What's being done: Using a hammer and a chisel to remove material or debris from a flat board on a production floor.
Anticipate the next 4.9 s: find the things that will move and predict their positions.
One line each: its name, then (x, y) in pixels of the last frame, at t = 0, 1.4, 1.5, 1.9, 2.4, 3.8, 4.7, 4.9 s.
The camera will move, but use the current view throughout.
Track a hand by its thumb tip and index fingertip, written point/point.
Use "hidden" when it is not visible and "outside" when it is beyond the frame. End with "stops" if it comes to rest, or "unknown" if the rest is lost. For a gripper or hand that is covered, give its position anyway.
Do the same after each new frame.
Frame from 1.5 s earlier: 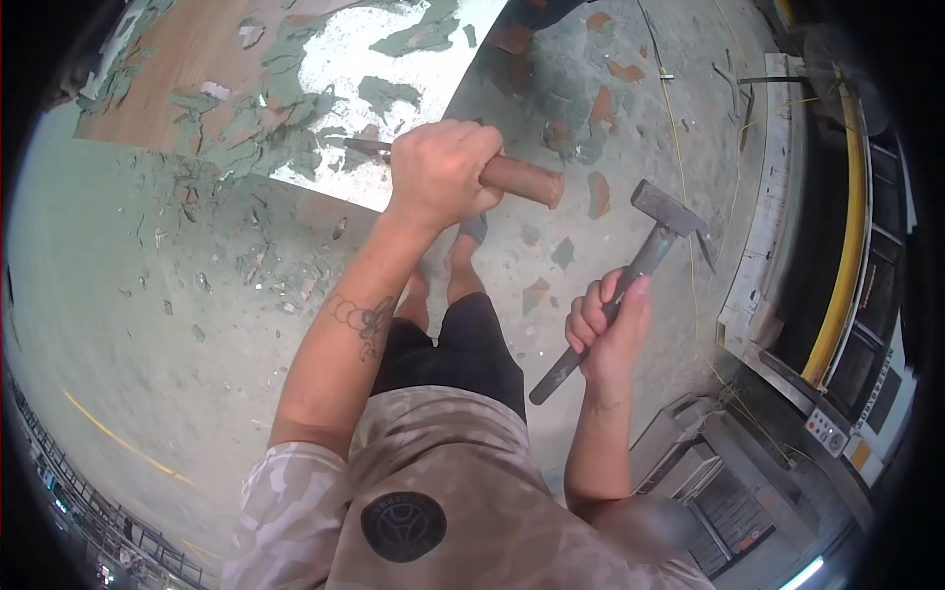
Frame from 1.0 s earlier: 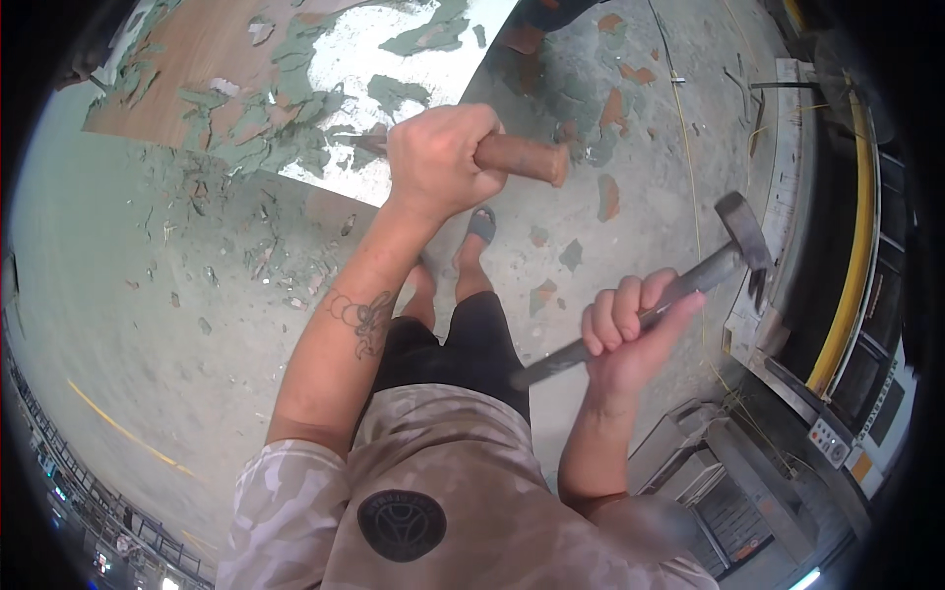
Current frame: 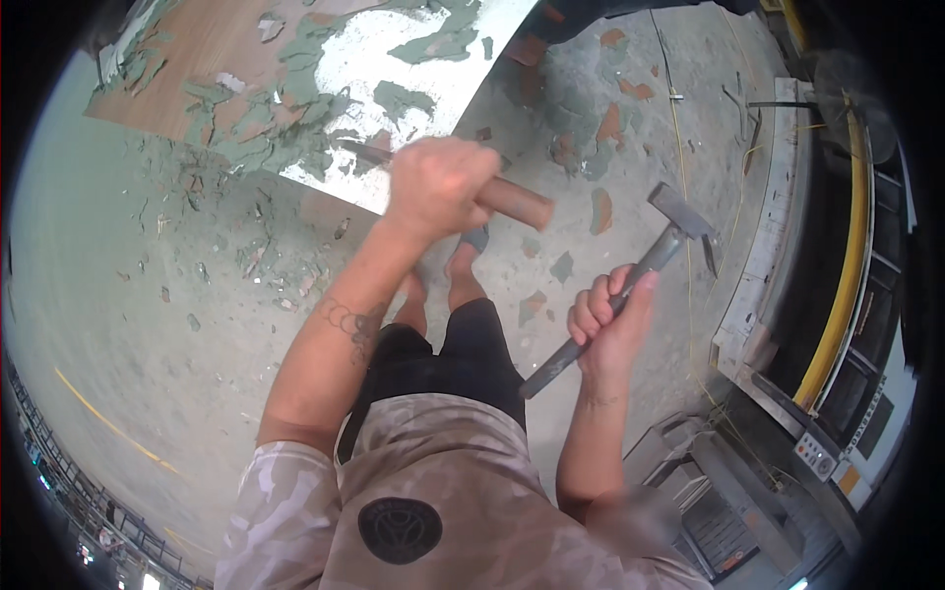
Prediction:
chisel with wooden handle: (450, 180) (447, 141) (447, 142) (468, 137) (461, 132) (464, 116) (454, 171) (432, 212)
metal claw hammer: (629, 288) (616, 273) (629, 268) (653, 249) (669, 246) (644, 227) (643, 202) (637, 200)
left hand: (482, 184)/(477, 178) (483, 136)/(476, 135) (478, 132)/(472, 132) (505, 131)/(497, 128) (500, 128)/(491, 121) (498, 110)/(490, 104) (479, 169)/(471, 163) (454, 220)/(444, 205)
right hand: (657, 271)/(614, 288) (647, 257)/(602, 274) (663, 244)/(620, 264) (686, 218)/(646, 241) (701, 227)/(652, 248) (666, 205)/(625, 239) (655, 170)/(629, 208) (650, 173)/(626, 210)

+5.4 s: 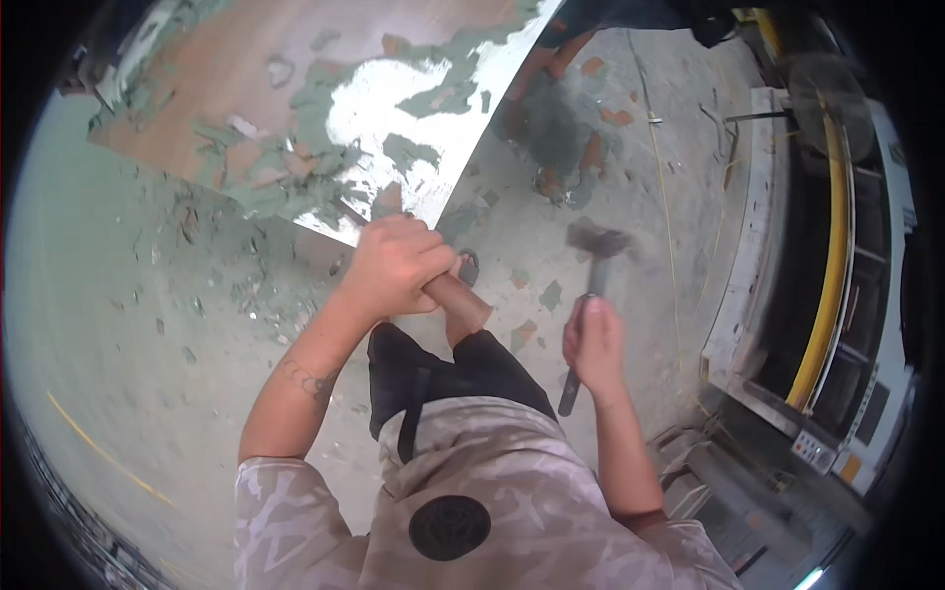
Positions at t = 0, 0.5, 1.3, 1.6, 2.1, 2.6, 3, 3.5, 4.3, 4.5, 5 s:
chisel with wooden handle: (418, 267) (360, 154) (281, 160) (245, 147) (188, 160) (283, 121) (313, 112) (386, 168) (372, 173) (377, 179) (383, 154)
metal claw hammer: (591, 307) (603, 350) (610, 381) (630, 369) (583, 346) (555, 362) (554, 380) (593, 375) (429, 362) (410, 345) (420, 298)
left hand: (445, 269)/(426, 273) (388, 163)/(415, 127) (304, 158)/(304, 142) (269, 132)/(269, 123) (212, 129)/(217, 121) (318, 127)/(302, 112) (368, 122)/(331, 115) (413, 189)/(408, 172) (411, 181)/(389, 177) (414, 186)/(395, 178) (408, 167)/(400, 160)
right hand: (591, 298)/(576, 325) (487, 472)/(494, 471) (620, 366)/(604, 380) (637, 358)/(621, 370) (580, 342)/(572, 361) (554, 356)/(543, 376) (557, 374)/(539, 389) (599, 366)/(577, 380) (437, 357)/(391, 359) (420, 350)/(370, 350) (434, 295)/(391, 301)

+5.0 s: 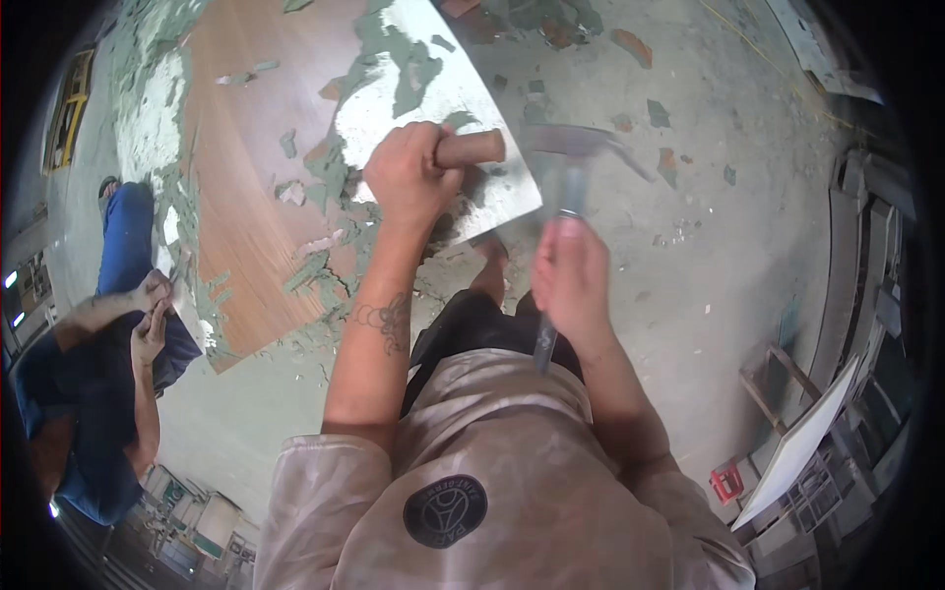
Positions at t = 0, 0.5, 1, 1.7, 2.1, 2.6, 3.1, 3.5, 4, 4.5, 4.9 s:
chisel with wooden handle: (427, 156) (422, 157) (421, 149) (430, 149) (427, 144) (429, 147) (413, 148) (419, 146) (416, 194) (422, 193) (416, 167)
metal claw hammer: (565, 229) (546, 228) (556, 227) (623, 234) (539, 232) (586, 233) (536, 220) (592, 218) (595, 244) (680, 274) (584, 281)
left hand: (453, 144)/(442, 147) (445, 148)/(439, 143) (438, 145)/(434, 137) (451, 139)/(438, 142) (446, 137)/(433, 142) (479, 158)/(448, 115) (420, 166)/(412, 117) (435, 162)/(426, 122) (441, 184)/(427, 185) (458, 182)/(436, 188) (456, 163)/(430, 157)
right hand: (573, 217)/(547, 250) (559, 215)/(536, 246) (569, 212)/(553, 244) (633, 219)/(600, 229) (547, 214)/(534, 245) (602, 208)/(570, 227) (536, 195)/(521, 227) (591, 188)/(567, 213) (595, 226)/(579, 253) (694, 256)/(666, 276) (596, 283)/(548, 295)

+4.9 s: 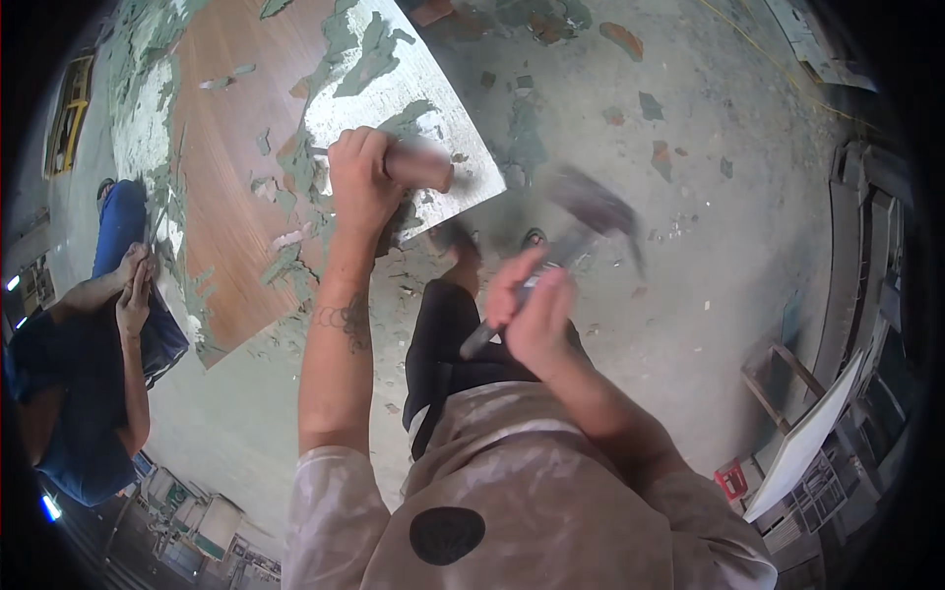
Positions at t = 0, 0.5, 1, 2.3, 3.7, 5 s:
chisel with wooden handle: (381, 162) (390, 158) (389, 153) (401, 168) (381, 159) (398, 181)
metal claw hammer: (545, 267) (487, 261) (464, 262) (551, 288) (470, 265) (592, 375)
left hand: (421, 156)/(394, 151) (414, 158)/(415, 141) (419, 149)/(411, 137) (453, 160)/(440, 152) (391, 135)/(400, 144) (460, 220)/(451, 181)
right hand: (555, 267)/(510, 283) (495, 241)/(471, 270) (502, 246)/(469, 262) (568, 268)/(538, 285) (473, 246)/(452, 274) (615, 357)/(583, 370)

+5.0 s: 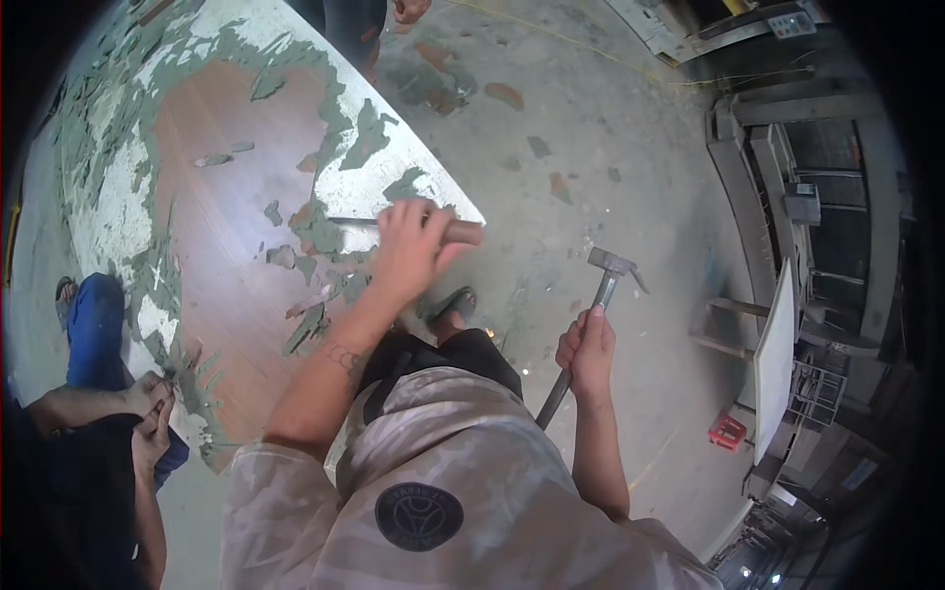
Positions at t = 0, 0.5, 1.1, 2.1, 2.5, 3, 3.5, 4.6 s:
chisel with wooden handle: (408, 227) (393, 201) (390, 202) (390, 184) (385, 193) (379, 200) (383, 198) (373, 206)
metal claw hammer: (589, 324) (581, 282) (558, 260) (490, 245) (485, 253) (465, 265) (498, 268) (470, 274)
left hand: (460, 247)/(451, 218) (435, 200)/(426, 194) (431, 189)/(411, 197) (423, 171)/(405, 178) (419, 181)/(399, 187) (405, 197)/(393, 193) (404, 201)/(396, 193) (388, 213)/(383, 204)
right hand: (599, 304)/(581, 325) (584, 265)/(569, 286) (558, 256)/(546, 284) (482, 244)/(479, 255) (482, 248)/(479, 266) (466, 261)/(466, 273) (491, 259)/(469, 274) (469, 269)/(458, 283)

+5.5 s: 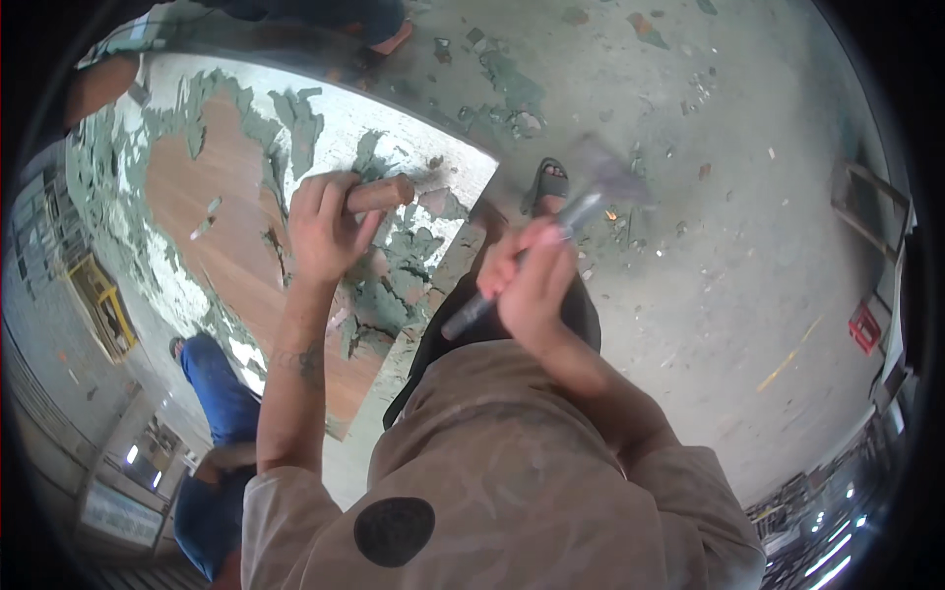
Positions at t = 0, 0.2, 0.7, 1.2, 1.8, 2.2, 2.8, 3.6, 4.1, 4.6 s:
chisel with wooden handle: (345, 202) (349, 204) (346, 205) (346, 201) (353, 205) (355, 208) (388, 206) (330, 83) (323, 76) (326, 57)
metal claw hammer: (543, 243) (511, 245) (455, 265) (509, 254) (506, 246) (441, 265) (720, 178) (577, 11) outside outside
left hand: (369, 205)/(360, 180) (367, 204)/(359, 184) (361, 202)/(351, 182) (365, 200)/(349, 180) (386, 215)/(356, 171) (380, 209)/(357, 177) (448, 207)/(425, 177) (376, 45)/(346, 46) (348, 32)/(327, 48) (347, 27)/(328, 30)
right hand: (557, 225)/(522, 246) (499, 247)/(490, 262) (443, 265)/(442, 285) (496, 247)/(480, 251) (494, 238)/(477, 263) (450, 262)/(452, 241) (734, 136)/(706, 166) outside/(571, 35) outside/(551, 29) outside/(547, 20)

